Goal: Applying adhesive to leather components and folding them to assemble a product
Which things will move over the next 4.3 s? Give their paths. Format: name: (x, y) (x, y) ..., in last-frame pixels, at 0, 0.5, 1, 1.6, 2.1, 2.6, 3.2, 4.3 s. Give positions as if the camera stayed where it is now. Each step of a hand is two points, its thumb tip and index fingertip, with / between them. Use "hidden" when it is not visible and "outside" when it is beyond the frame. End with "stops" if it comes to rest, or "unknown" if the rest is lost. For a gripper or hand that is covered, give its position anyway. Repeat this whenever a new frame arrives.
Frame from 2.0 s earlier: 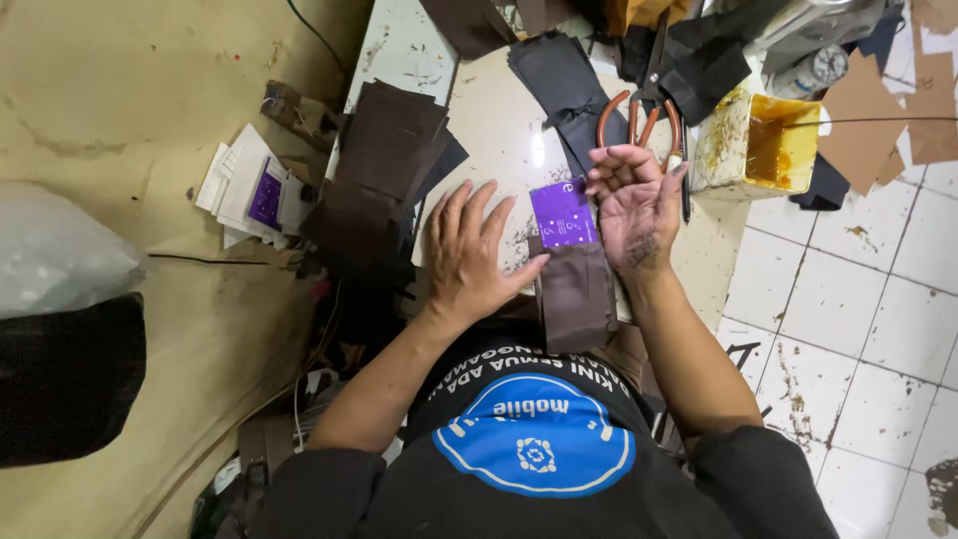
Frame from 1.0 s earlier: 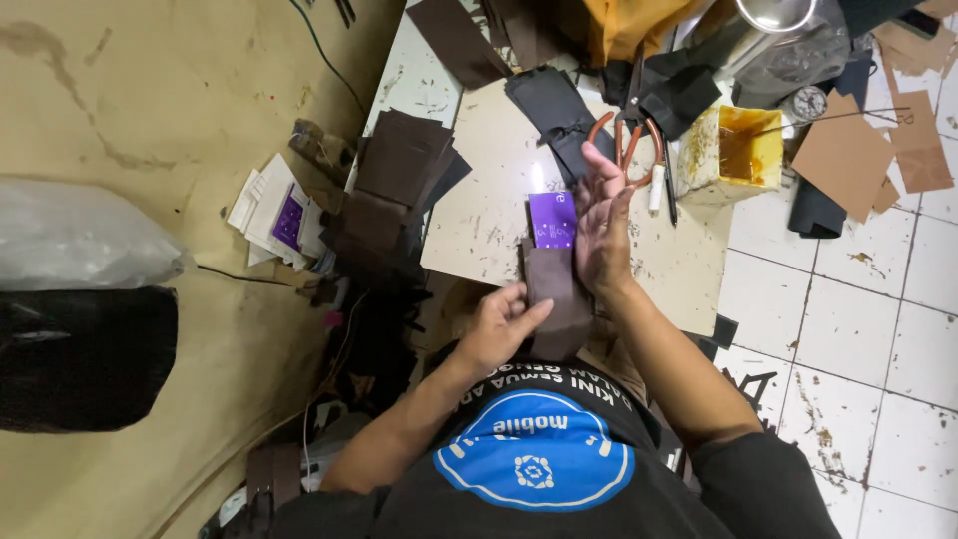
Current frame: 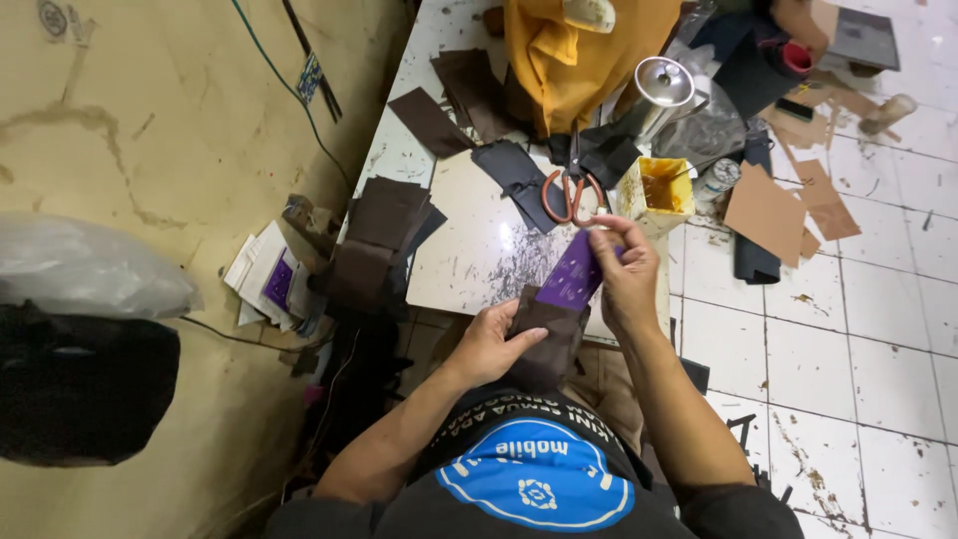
purple plastic card: (575, 274) (564, 255) (560, 258) (562, 257) (572, 251) (574, 254) (580, 244) (601, 237)
dark brown lining piece: (545, 338) (472, 299) (455, 140) (492, 70) stops
dark brown lining piece: (386, 220) (386, 220) (386, 220) (386, 220) (386, 220) (386, 220) (400, 207) (425, 195)
left hand: (552, 329)/(556, 314) (488, 280)/(492, 278) (456, 119)/(451, 131) (411, 154)/(407, 161) (422, 216)/(368, 195) (425, 231)/(386, 204) (408, 188)/(400, 201) (425, 183)/(421, 188)
right hand: (590, 228)/(595, 215) (598, 225)/(604, 215) (594, 238)/(600, 227) (594, 238)/(601, 223) (578, 253)/(602, 221) (584, 256)/(594, 238) (596, 244)/(603, 240) (624, 235)/(630, 231)

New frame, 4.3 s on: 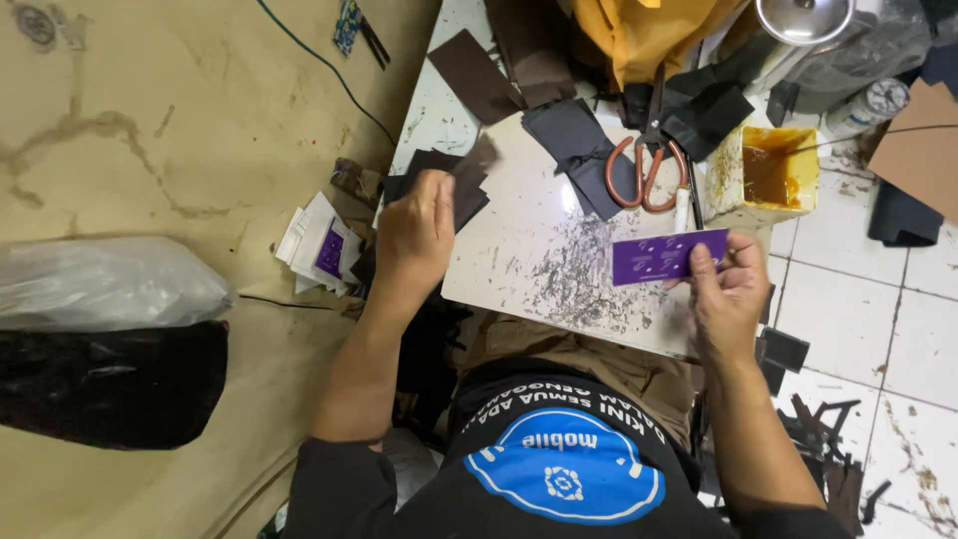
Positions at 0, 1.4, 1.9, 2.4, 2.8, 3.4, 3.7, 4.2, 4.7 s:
purple plastic card: (668, 256) (632, 256) (622, 245) (638, 281) (674, 270) (677, 271) (661, 275) (649, 279) (645, 283)
dark brown lining piece: (464, 177) (546, 294) (561, 284) (566, 280) (556, 280) stops
left hand: (450, 184)/(449, 185) (566, 249)/(578, 235) (578, 256)/(588, 241) (568, 265)/(575, 244) (542, 261)/(549, 247) (591, 277)/(606, 269) (595, 279)/(608, 268) (595, 267)/(603, 260) (593, 257)/(606, 251)
right hand: (703, 243)/(713, 235) (647, 243)/(652, 222) (661, 228)/(657, 204) (641, 274)/(655, 236) (690, 263)/(704, 230) (695, 270)/(717, 241) (679, 273)/(699, 243) (668, 276)/(683, 250) (664, 277)/(668, 249)

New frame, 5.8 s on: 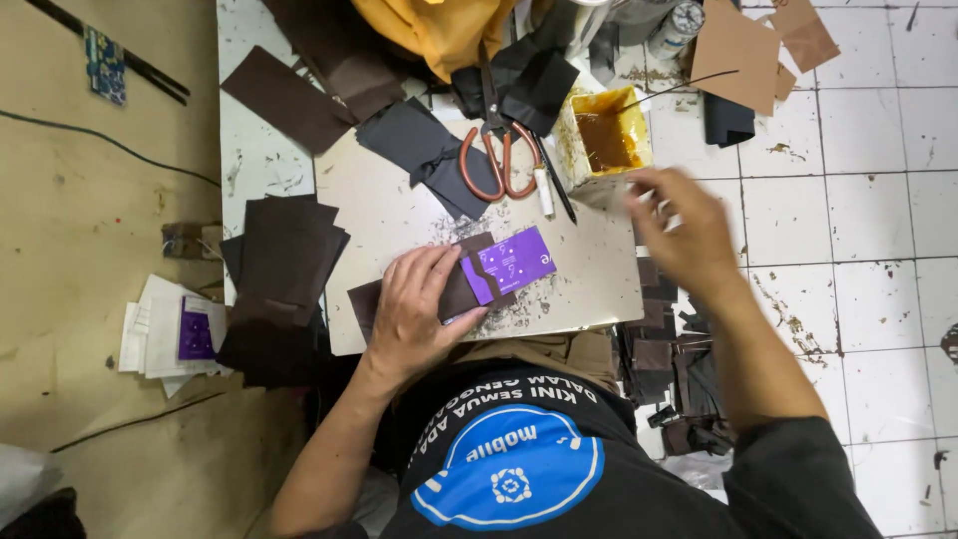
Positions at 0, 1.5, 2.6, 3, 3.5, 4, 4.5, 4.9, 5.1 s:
small white glue applicator stick: (543, 192) (622, 133) (472, 236) (478, 259) (482, 267) (479, 260) (485, 267) (487, 265) (495, 281)
right hand: (624, 200)/(624, 178) (623, 131)/(617, 107) (471, 238)/(464, 220) (481, 258)/(469, 241) (484, 265)/(474, 253) (481, 262)/(469, 248) (491, 270)/(474, 256) (494, 267)/(481, 253) (502, 279)/(486, 265)

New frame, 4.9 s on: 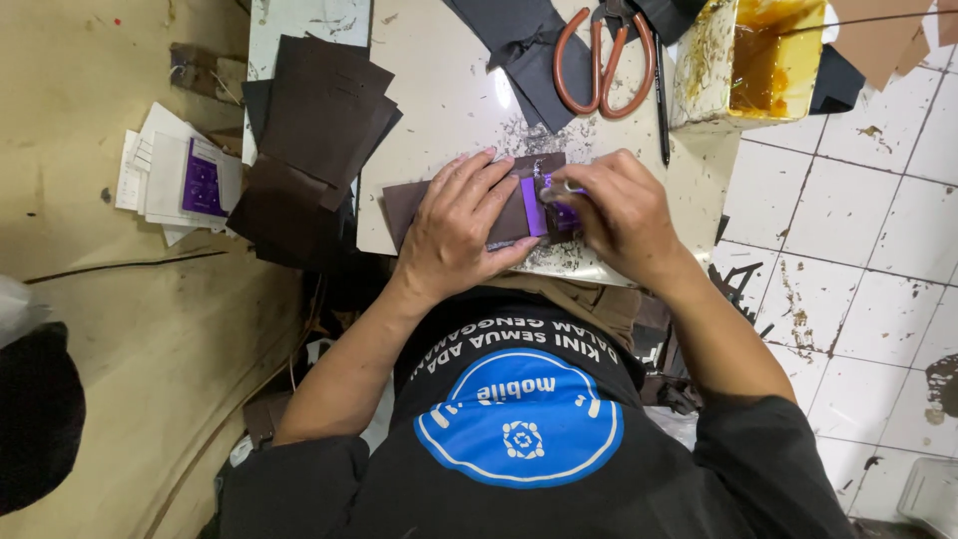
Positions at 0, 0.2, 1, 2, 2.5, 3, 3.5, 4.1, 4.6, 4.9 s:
purple plastic card: (566, 208) (566, 208) (566, 208) (566, 208) (566, 208) (566, 208) (566, 208) (566, 208) (566, 173) (579, 177)
dark brown lining piece: (491, 208) (491, 208) (491, 208) (491, 208) (491, 208) (491, 208) (491, 208) (491, 208) (503, 214) (534, 255)
small white glue applicator stick: (557, 192) (560, 212) (560, 214) (567, 234) (583, 213) (562, 190) (548, 179) (563, 229) (717, 199) (836, 112)
left hand: (537, 238)/(517, 178) (535, 238)/(516, 178) (534, 238)/(516, 178) (535, 240)/(518, 181) (534, 241)/(517, 182) (535, 244)/(517, 184) (535, 245)/(517, 185) (536, 242)/(518, 183) (510, 209)/(481, 176) (511, 228)/(489, 219)
right hand: (565, 196)/(555, 176) (569, 213)/(557, 192) (567, 215)/(557, 199) (568, 238)/(564, 221) (590, 216)/(586, 194) (566, 192)/(563, 170) (548, 181)/(547, 163) (570, 234)/(558, 212) (719, 197)/(738, 190) (843, 111)/(856, 100)

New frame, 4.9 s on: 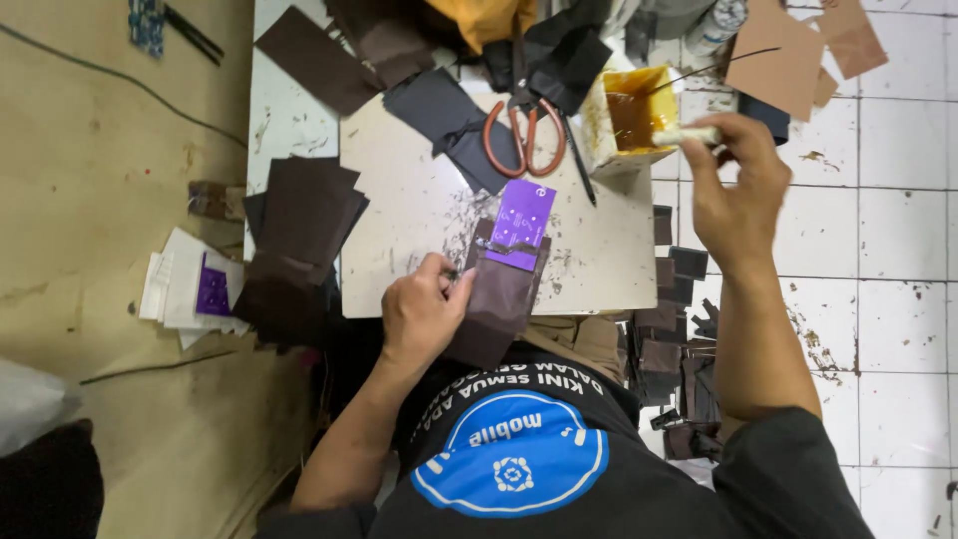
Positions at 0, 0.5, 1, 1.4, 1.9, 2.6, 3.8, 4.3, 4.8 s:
purple plastic card: (521, 225) (526, 224) (480, 212) (511, 207) (503, 205) (481, 208) stops
dark brown lining piece: (497, 296) (504, 293) (489, 283) (496, 278) stops
small white glue applicator stick: (684, 136) (641, 113) (646, 177) (563, 228) (566, 243) (533, 237) (484, 260) (462, 263) (468, 284)
left hand: (472, 276)/(453, 272) (487, 250)/(481, 228) (463, 260)/(449, 225) (438, 233)/(426, 201) (463, 239)/(479, 208) (453, 252)/(453, 215) (443, 251)/(447, 215) stops
right hand: (688, 134)/(694, 125) (642, 114)/(645, 96) (656, 175)/(644, 154) (567, 227)/(564, 206) (569, 243)/(568, 227) (531, 232)/(534, 224) (486, 265)/(479, 246) (463, 265)/(458, 250) (468, 285)/(465, 272)

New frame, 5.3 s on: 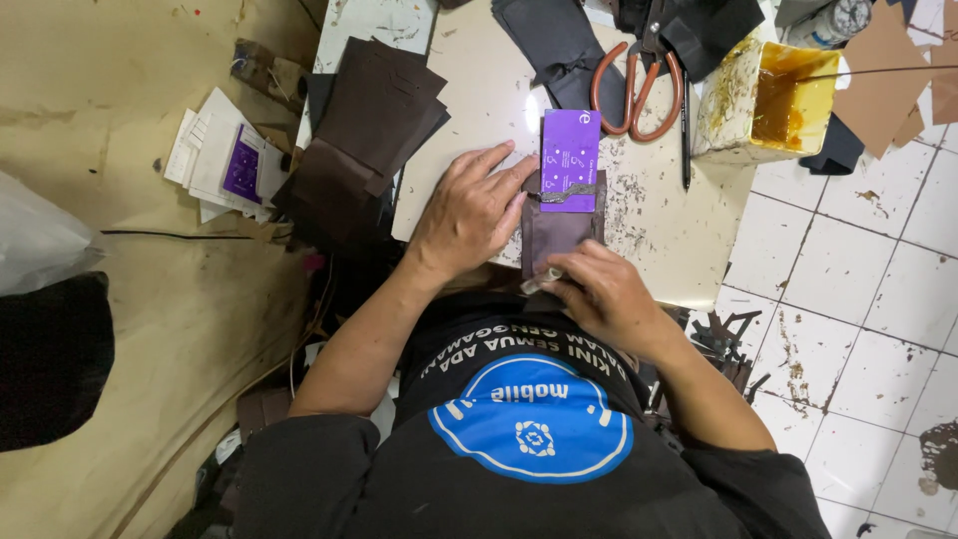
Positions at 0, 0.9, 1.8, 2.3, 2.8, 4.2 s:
small white glue applicator stick: (540, 280) (596, 239) (723, 248) (799, 253) (660, 171) (660, 171)
left hand: (522, 195)/(539, 160) (523, 194)/(539, 161) (522, 201)/(540, 163) (521, 201)/(540, 160) (528, 285)/(534, 261) (541, 217)/(530, 224)
right hand: (549, 284)/(547, 266) (611, 261)/(616, 252) (635, 258)/(621, 244) (813, 224)/(812, 216) (609, 274)/(602, 238) (582, 223)/(607, 206)

